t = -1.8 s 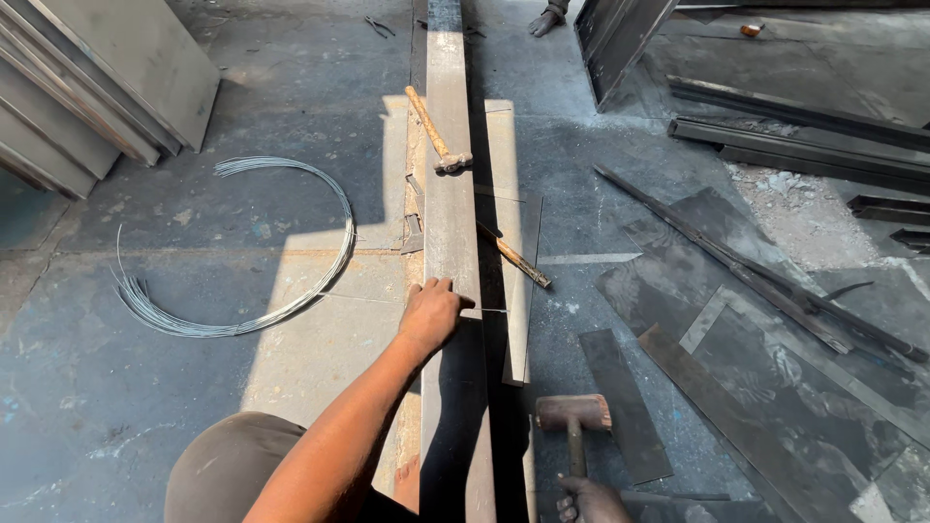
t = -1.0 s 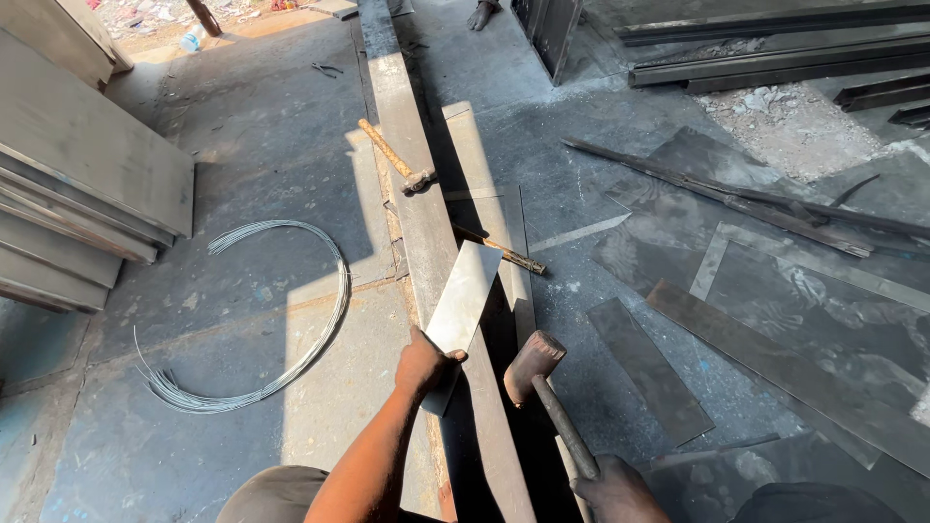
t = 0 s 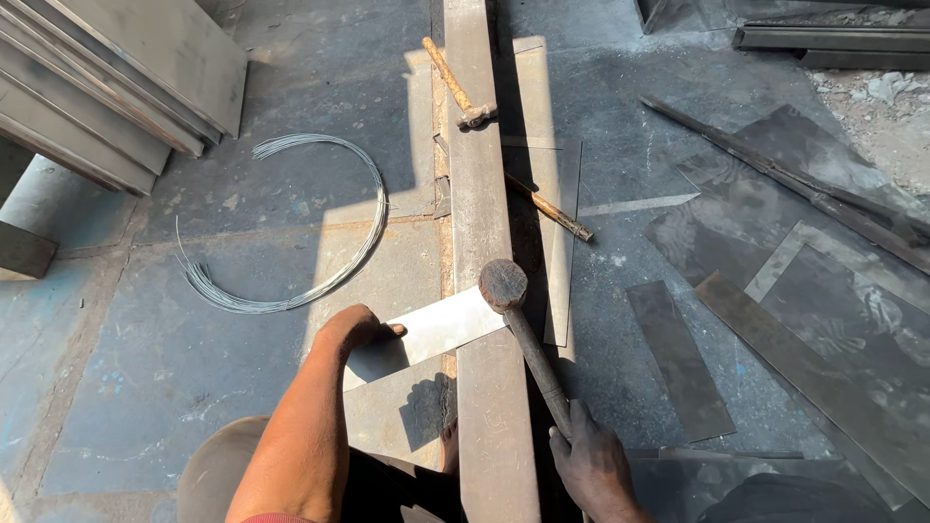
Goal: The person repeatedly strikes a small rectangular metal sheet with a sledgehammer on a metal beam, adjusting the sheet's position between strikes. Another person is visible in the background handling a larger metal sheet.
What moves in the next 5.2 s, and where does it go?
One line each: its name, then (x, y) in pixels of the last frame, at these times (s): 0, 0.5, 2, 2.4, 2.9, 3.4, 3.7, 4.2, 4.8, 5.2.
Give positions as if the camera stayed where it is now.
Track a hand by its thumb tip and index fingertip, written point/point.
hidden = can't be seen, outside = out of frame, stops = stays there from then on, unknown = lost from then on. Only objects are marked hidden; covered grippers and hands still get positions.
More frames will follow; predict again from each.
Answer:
wooden mallet: (504, 288) (512, 309) (621, 303) outside (765, 265) (592, 327) (824, 306) (638, 311) (586, 331) (741, 343)
left hand: (404, 332)/(373, 335) (462, 310)/(431, 311) (481, 307)/(441, 295) (485, 312)/(453, 304) (483, 317)/(455, 312) stops
right hand: (554, 431)/(577, 405) (554, 451)/(582, 422) (579, 411)/(585, 422) (803, 305)/(815, 321) (672, 370)/(677, 372) (584, 439)/(598, 435) (711, 381)/(717, 390) (608, 400)/(616, 402) (598, 436)/(614, 438) (647, 369)/(650, 373)

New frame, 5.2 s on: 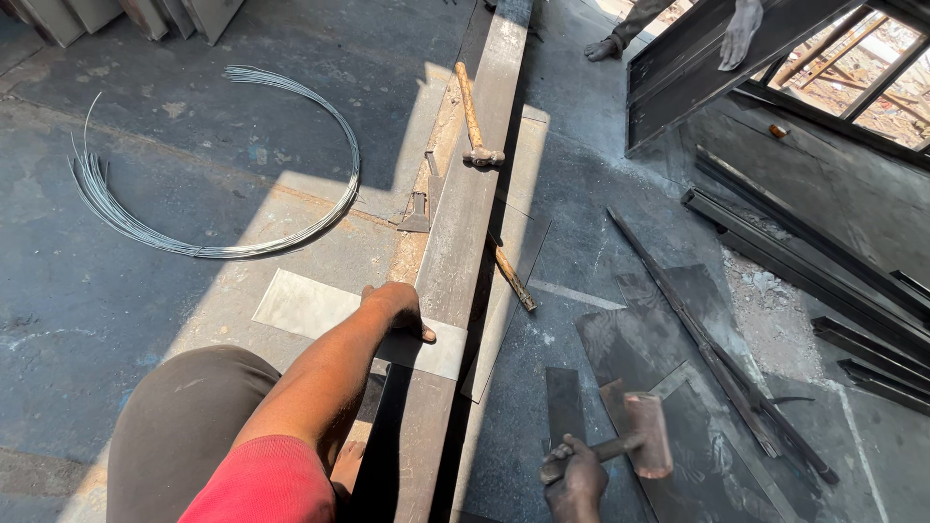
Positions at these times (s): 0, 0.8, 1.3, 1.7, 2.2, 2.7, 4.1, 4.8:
wooden mallet: (645, 436) (534, 401) (661, 361) (817, 500) (728, 333) (536, 363) (634, 320) (685, 172)
small rectangular metal sheet: (360, 323) (377, 317) (383, 333) (385, 346) (379, 350) (376, 341) (370, 347) (372, 352)
left hand: (435, 341)/(411, 323) (433, 306)/(453, 290) (426, 346)/(449, 314) (443, 384)/(448, 334) (437, 386)/(444, 339) (428, 375)/(440, 332) (417, 349)/(437, 337) (424, 343)/(413, 352)
right hand: (561, 435)/(563, 439) (498, 445)/(499, 456) (600, 428)/(589, 435) (706, 460)/(703, 468) (601, 443)/(614, 444) (488, 493)/(501, 480) (563, 463)/(574, 447) (606, 425)/(608, 367)

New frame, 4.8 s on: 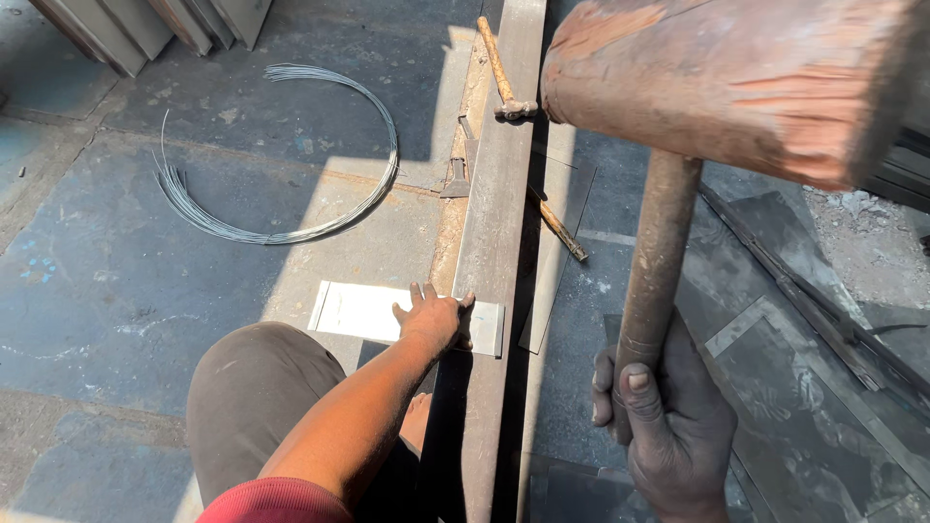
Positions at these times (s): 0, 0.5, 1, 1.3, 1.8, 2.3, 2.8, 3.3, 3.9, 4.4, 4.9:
wooden mallet: (712, 94) (524, 238) (542, 325) (896, 137) (617, 212) (539, 259) (764, 446) (808, 89) (641, 235) (532, 340) (614, 314)
small rectangular metal sheet: (405, 318) (403, 318) (404, 314) (404, 320) (398, 324) (402, 322) (400, 319) (399, 322) (397, 332) (402, 324) (411, 292)
left hand: (455, 307)/(446, 316) (465, 333)/(447, 310) (465, 333)/(449, 308) (454, 308)/(445, 311) (456, 308)/(438, 322) (458, 305)/(442, 318) (446, 307)/(441, 315) (450, 312)/(441, 320) (459, 314)/(440, 327) (459, 308)/(445, 317) (457, 298)/(477, 276)
right hand: (628, 378)/(632, 319) (588, 420)/(602, 375) (589, 453)/(599, 418) (709, 416)/(734, 360) (608, 380)/(614, 343) (562, 407)/(584, 373) (829, 451)/(797, 398) (697, 405)/(707, 364) (626, 447)/(643, 408) (573, 470)/(593, 444) (589, 455)/(588, 463)

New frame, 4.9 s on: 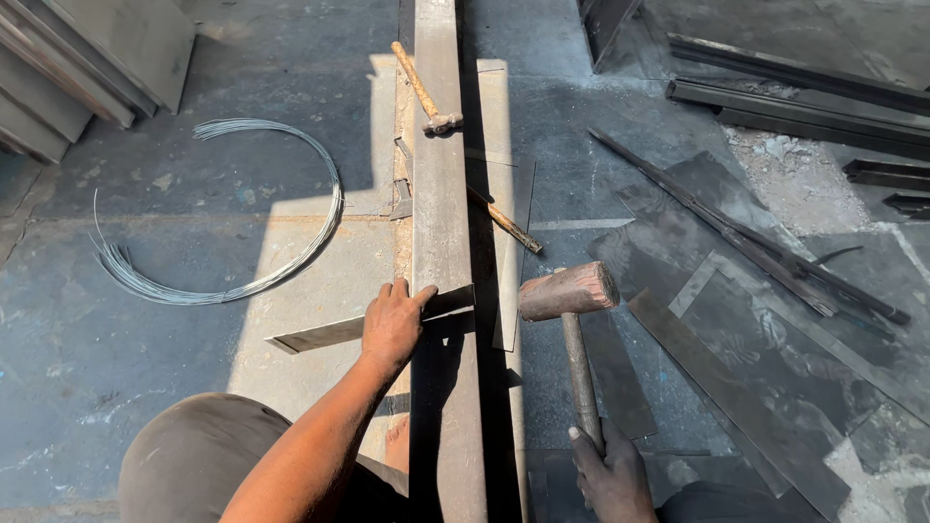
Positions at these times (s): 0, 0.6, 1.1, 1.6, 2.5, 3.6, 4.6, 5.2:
wooden mallet: (567, 293) (604, 272) (758, 287) (748, 350) (786, 354) (522, 328) (541, 365) (549, 351)
small rectangular metal sheet: (372, 321) (378, 330) (379, 325) (377, 327) (382, 322) (368, 329) (370, 322) (392, 326)
left hand: (418, 316)/(432, 290) (424, 317)/(434, 285) (438, 332)/(445, 297) (435, 337)/(442, 301) (431, 318)/(446, 297) (446, 348)/(444, 298) (444, 342)/(436, 284) (443, 326)/(448, 303)
right hand: (574, 433)/(577, 442) (581, 420)/(583, 426) (627, 411)/(635, 418) (843, 314)/(851, 326) (678, 340)/(692, 353) (513, 425)/(516, 435) (519, 416)/(519, 427) (522, 395)/(523, 405)

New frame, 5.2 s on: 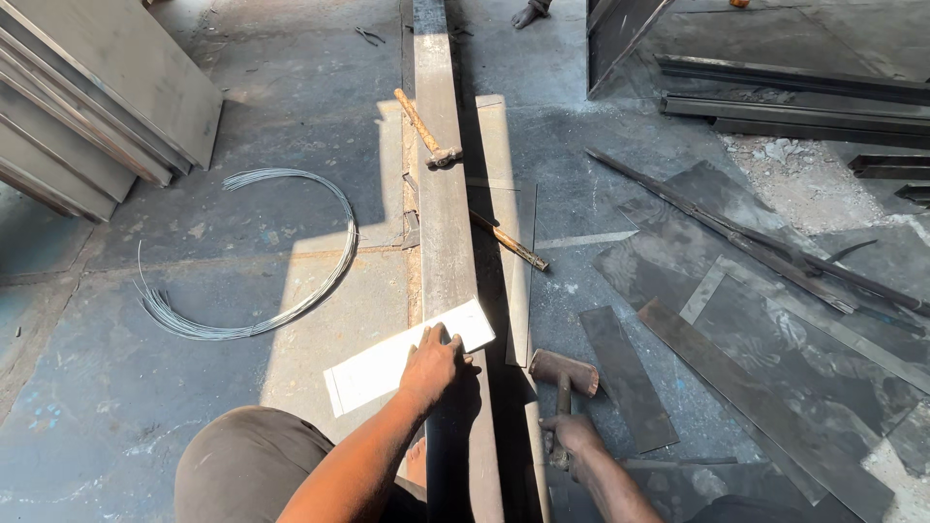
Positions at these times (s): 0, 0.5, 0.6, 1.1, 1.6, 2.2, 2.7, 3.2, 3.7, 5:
wooden mallet: (564, 373) (715, 211) (758, 190) (539, 248) (507, 317) (479, 311) (470, 295) (447, 314) (510, 221) (478, 204)
small rectangular metal sheet: (408, 357) (402, 369) (399, 370) (393, 372) (396, 372) (391, 376) (395, 378) (350, 389) (393, 376) (392, 379)
left hand: (457, 354)/(461, 332) (466, 367)/(454, 328) (461, 376)/(455, 335) (449, 377)/(432, 350) (435, 354)/(429, 348) (425, 360)/(418, 356) (423, 367)/(414, 362) (433, 366)/(429, 355) (435, 373)/(424, 355) (422, 369)/(416, 361)
right hand: (541, 420)/(542, 430) (629, 357)/(637, 352) (641, 358)/(658, 345) (554, 389)/(550, 391) (543, 430)/(557, 422) (540, 422)/(554, 395) (536, 415)/(546, 375) (544, 428)/(554, 377) (567, 422)/(580, 371) (558, 397)/(581, 343)

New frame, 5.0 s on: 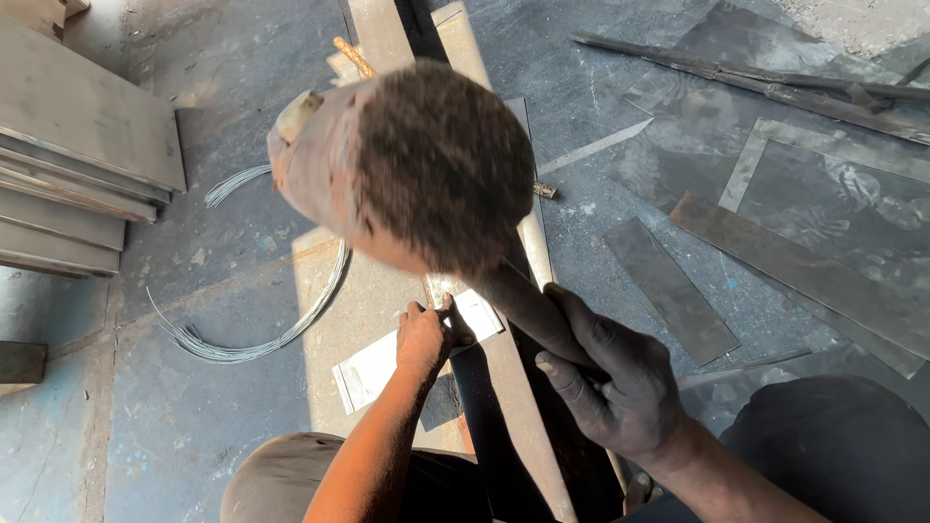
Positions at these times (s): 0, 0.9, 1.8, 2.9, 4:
wooden mallet: (403, 171) (467, 266) (476, 239) (511, 254) (599, 269)
small rectangular metal sheet: (417, 350) (417, 358) (408, 350) (404, 356) (483, 311)
left hand: (443, 332)/(436, 325) (440, 329)/(437, 324) (436, 330)/(431, 324) (429, 329)/(428, 313) (438, 275)/(457, 253)
right hand: (554, 362)/(566, 297) (557, 382)/(564, 330) (580, 394)/(596, 327) (562, 378)/(581, 334) (531, 383)/(557, 340)

